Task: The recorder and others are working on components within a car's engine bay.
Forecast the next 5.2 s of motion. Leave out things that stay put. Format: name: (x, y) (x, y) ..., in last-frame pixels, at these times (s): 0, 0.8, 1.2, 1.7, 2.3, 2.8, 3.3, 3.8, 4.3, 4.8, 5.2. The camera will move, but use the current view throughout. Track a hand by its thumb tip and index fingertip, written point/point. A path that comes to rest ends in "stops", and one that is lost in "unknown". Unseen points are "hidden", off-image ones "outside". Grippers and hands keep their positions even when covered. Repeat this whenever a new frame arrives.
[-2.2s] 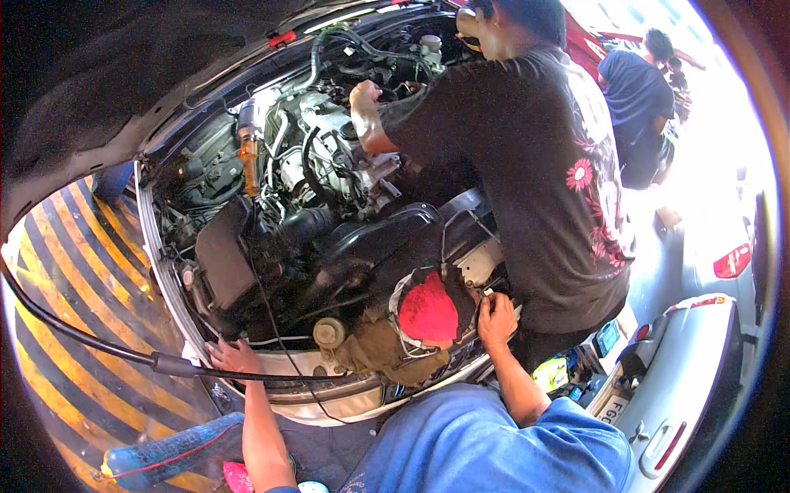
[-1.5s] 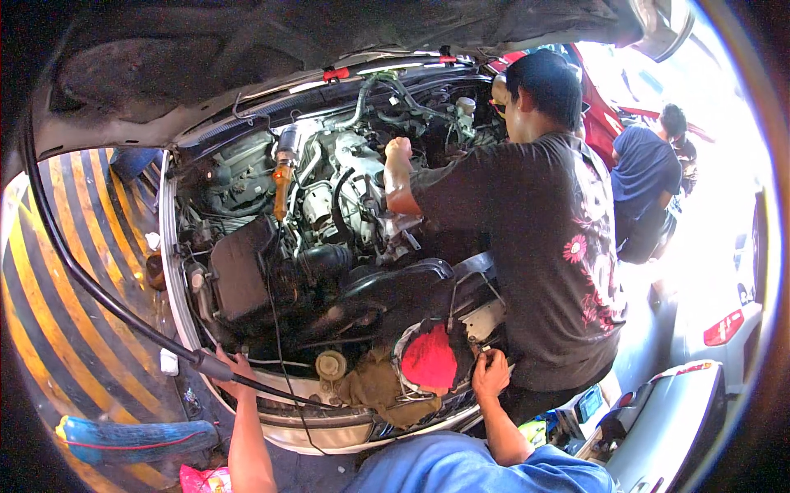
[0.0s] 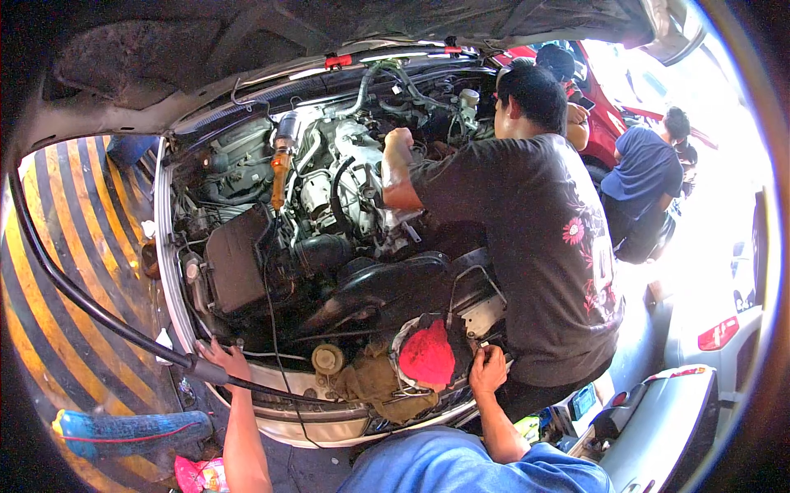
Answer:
right hand: (482, 351)/(488, 351) (482, 350)/(487, 350) (481, 353)/(487, 353) (482, 356)/(487, 356) (486, 354)/(490, 355) (491, 348)/(507, 344) (491, 347)/(510, 343) (489, 344)/(508, 340) stops

